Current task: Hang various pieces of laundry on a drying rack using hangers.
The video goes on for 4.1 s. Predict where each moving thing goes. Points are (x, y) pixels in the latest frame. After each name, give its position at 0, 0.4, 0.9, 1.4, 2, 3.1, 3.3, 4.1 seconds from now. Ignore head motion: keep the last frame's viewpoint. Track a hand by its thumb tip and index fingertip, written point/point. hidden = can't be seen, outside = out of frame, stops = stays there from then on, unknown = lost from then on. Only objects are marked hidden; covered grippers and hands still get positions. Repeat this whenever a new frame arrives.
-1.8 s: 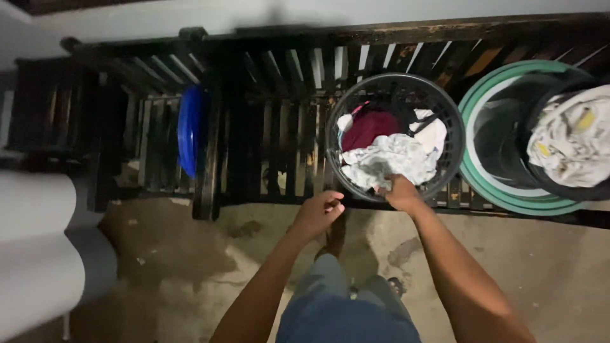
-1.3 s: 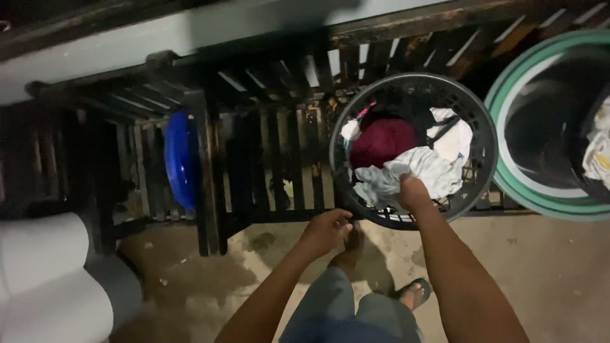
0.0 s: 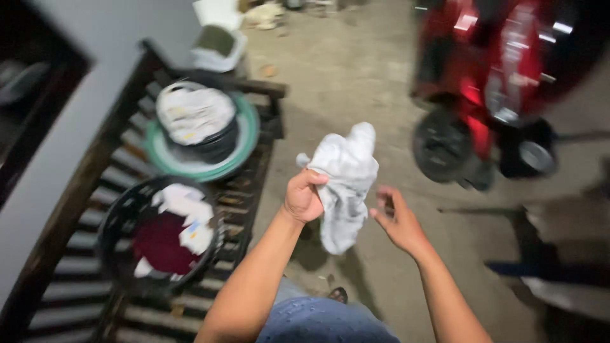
light grey t-shirt: (343, 186) (425, 199) (475, 195) (543, 240) (586, 237) (522, 127) (534, 140) (533, 135)
left hand: (321, 178)/(341, 153) (405, 167)/(430, 154) (466, 151)/(486, 112) (535, 194)/(547, 196) (544, 207)/(573, 207) (515, 143)/(549, 126) (517, 140)/(549, 121) (524, 127)/(553, 104)
right hand: (369, 217)/(379, 197) (450, 230)/(459, 217) (523, 214)/(524, 210) (605, 254)/(596, 236) outside (597, 146)/(608, 139) (596, 156)/(595, 149) outside

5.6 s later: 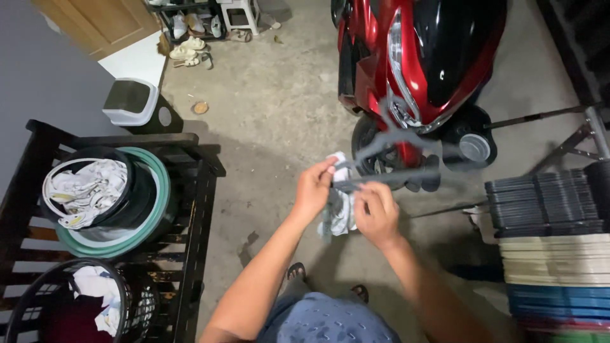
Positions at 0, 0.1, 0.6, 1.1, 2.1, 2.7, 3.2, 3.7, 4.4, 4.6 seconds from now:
light grey t-shirt: (339, 202) (331, 200) (321, 188) (319, 197) (342, 195) (347, 189) (340, 191) (347, 203) (350, 200) (356, 204)
grey plastic hanger: (405, 157) (395, 146) (405, 118) (383, 105) (358, 155) (362, 172) (350, 156) (359, 172) (375, 172) (371, 172)
left hand: (334, 171)/(338, 161) (322, 167)/(326, 156) (313, 163)/(318, 150) (303, 162)/(307, 142) (289, 171)/(294, 161) (293, 183)/(309, 168) (294, 168)/(297, 144) (301, 162)/(309, 152) (294, 167)/(292, 166) (313, 166)/(315, 159)
right hand: (355, 195)/(357, 194) (355, 203)/(352, 201) (334, 193)/(341, 188) (346, 186)/(349, 183) (382, 181)/(386, 161) (417, 175)/(424, 162) (409, 155)/(415, 138) (398, 171)/(399, 168) (417, 175)/(419, 175) (416, 174)/(417, 175)

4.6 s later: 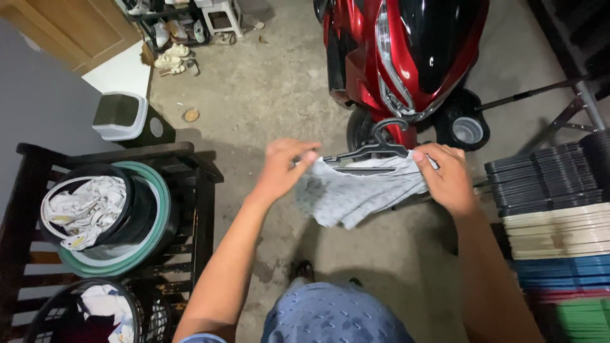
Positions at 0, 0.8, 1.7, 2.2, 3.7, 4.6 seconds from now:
light grey t-shirt: (360, 191) (393, 199) (485, 299) outside outside outside
grey plastic hanger: (372, 157) (405, 167) (604, 337) outside outside outside
left hand: (313, 157)/(314, 150) (365, 163)/(365, 156) (569, 311)/(580, 312) outside outside outside
right hand: (416, 154)/(417, 155) (447, 182)/(456, 174) outside outside outside outside

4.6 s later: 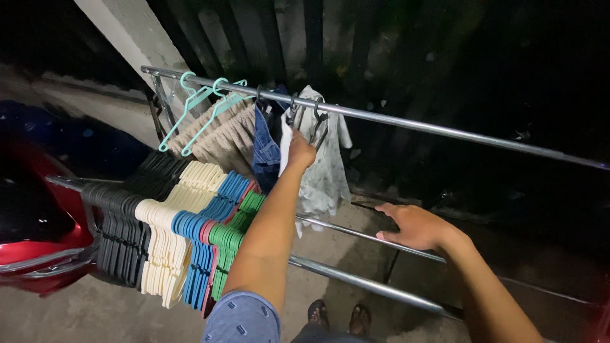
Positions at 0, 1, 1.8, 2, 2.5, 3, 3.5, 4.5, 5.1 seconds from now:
light grey t-shirt: (319, 157) (227, 320) stops
left hand: (312, 144)/(294, 127) (330, 151)/(318, 134) outside outside outside unknown
right hand: (378, 237)/(380, 206) (363, 235)/(363, 201) outside outside outside outside outside unknown

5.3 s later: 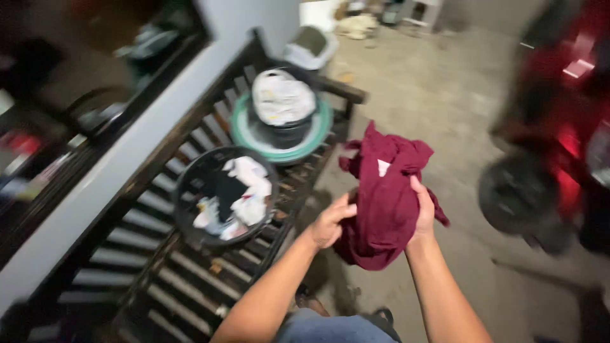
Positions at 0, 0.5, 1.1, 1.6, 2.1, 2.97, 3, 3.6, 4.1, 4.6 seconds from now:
maroon collared shirt: (383, 200) (511, 235) outside outside outside outside outside (605, 269) (564, 236) (585, 194)
left hand: (354, 211)/(370, 190) (480, 200)/(489, 187) outside outside outside outside outside outside outside outside
right hand: (417, 178)/(391, 170) outside/(585, 235) outside outside outside outside outside outside outside outside

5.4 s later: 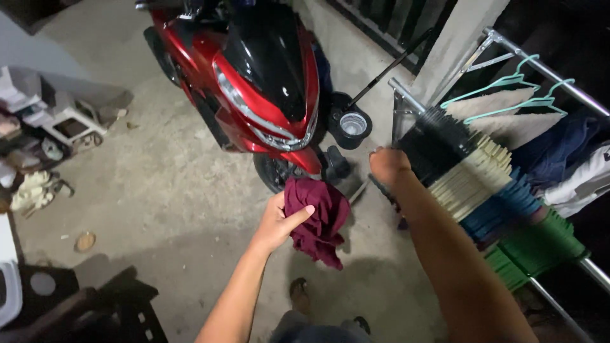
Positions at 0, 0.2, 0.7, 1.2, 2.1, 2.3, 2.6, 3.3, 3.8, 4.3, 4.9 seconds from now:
maroon collared shirt: (316, 217) (312, 213) (309, 210) (324, 220) (326, 331) outside outside outside outside outside outside
grey plastic hanger: (408, 141) (403, 135) (401, 136) (404, 143) (404, 247) (406, 287) (380, 329) (430, 336) (399, 331) outside outside
left hand: (312, 210)/(314, 195) (311, 202)/(314, 189) (310, 197)/(313, 183) (311, 209)/(311, 188) (316, 324)/(316, 298) outside/(303, 335) outside outside outside outside outside
right hand: (377, 162)/(377, 160) (371, 169)/(377, 163) (358, 165)/(359, 162) (359, 178)/(359, 171) (333, 288)/(330, 280) (337, 330)/(333, 325) outside outside (417, 337)/(405, 314) outside outside

